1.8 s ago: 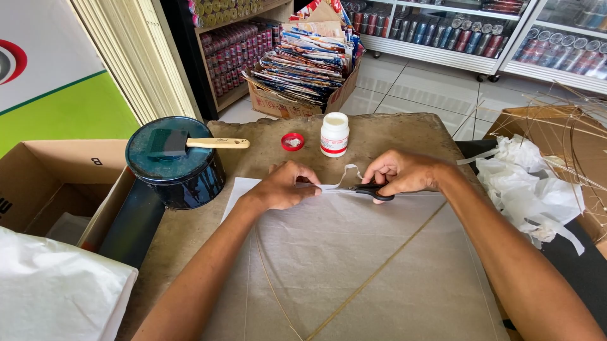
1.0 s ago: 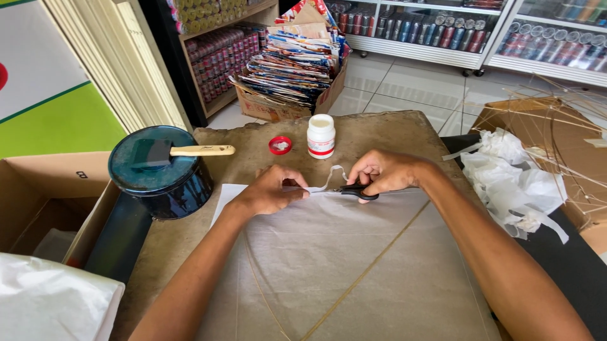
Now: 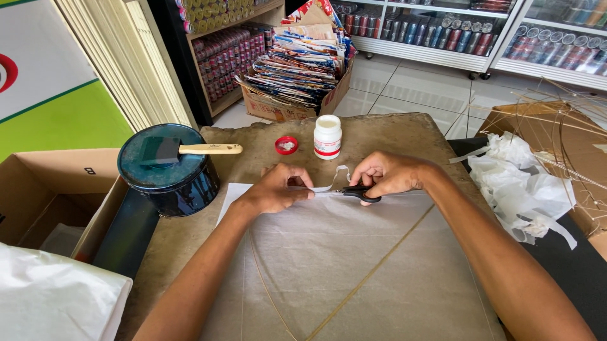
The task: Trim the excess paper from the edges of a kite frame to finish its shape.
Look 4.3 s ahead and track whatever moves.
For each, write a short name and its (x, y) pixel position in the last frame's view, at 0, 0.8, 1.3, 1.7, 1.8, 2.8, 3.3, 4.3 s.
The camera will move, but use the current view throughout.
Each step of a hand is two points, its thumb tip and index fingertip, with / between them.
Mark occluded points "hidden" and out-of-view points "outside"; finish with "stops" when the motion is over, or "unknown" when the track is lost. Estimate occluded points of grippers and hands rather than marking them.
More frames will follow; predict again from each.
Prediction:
left hand: (309, 197)/(314, 191) (307, 197)/(312, 192) (307, 198)/(311, 192) (305, 194)/(310, 192) (305, 194)/(310, 191) (300, 191)/(307, 184) (299, 192)/(298, 181) (296, 195)/(301, 183)

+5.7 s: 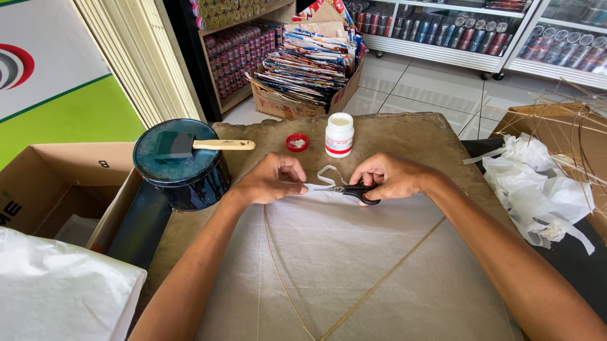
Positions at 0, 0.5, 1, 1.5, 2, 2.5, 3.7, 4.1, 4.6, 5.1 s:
black-handled scissors: (352, 191) (351, 191) (351, 191) (350, 191) (349, 191) (349, 190) (344, 191) (342, 191) stops
right hand: (362, 202)/(353, 191) (361, 202)/(352, 190) (359, 204)/(350, 191) (358, 203)/(349, 191) (357, 205)/(348, 191) (357, 200)/(348, 190) (352, 205)/(342, 192) (352, 205)/(341, 192) (348, 205)/(339, 191) (346, 206)/(336, 192)

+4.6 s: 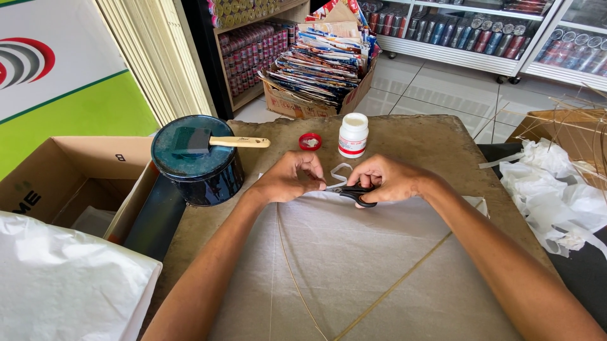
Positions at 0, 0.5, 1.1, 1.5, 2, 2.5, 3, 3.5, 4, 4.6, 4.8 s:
black-handled scissors: (351, 192) (349, 192) (344, 193) (343, 192) (344, 192) (341, 191) stops
left hand: (322, 188)/(325, 179) (322, 188)/(324, 179) (323, 187)/(325, 177) (324, 188)/(325, 177) (325, 186)/(324, 177) (327, 188)/(325, 177) (327, 188)/(324, 176) (323, 181)/(324, 173) (324, 180)/(325, 169) (290, 183)/(297, 181) (289, 180)/(297, 180)
right hand: (358, 206)/(349, 191) (356, 207)/(347, 192) (348, 209)/(342, 193) (349, 208)/(343, 191) (350, 204)/(344, 190) (344, 209)/(339, 191) stops

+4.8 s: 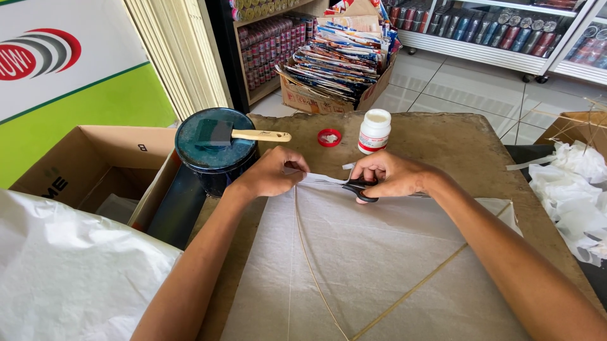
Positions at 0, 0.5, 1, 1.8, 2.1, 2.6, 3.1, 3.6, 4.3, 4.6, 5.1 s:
white paper kite with bamboo frame: (387, 271) (387, 272) (388, 272) (393, 274) (395, 274) (395, 273) (397, 273) stops

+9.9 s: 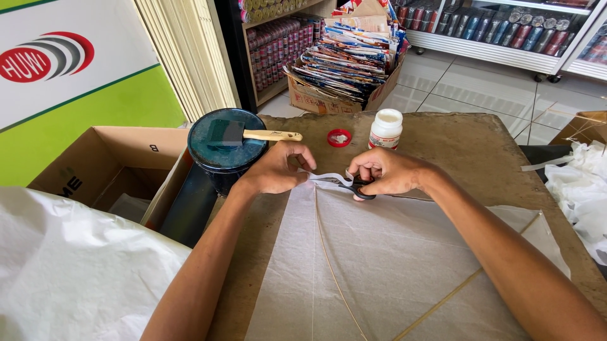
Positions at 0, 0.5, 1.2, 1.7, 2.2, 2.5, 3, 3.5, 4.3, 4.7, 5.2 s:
white paper kite with bamboo frame: (413, 278) (414, 278) (420, 276) (423, 275) stops
left hand: (307, 175)/(318, 169) (305, 181)/(309, 168) (320, 193)/(311, 170) (325, 193)/(315, 167) (327, 196)/(317, 171) (316, 183)/(316, 169) stops

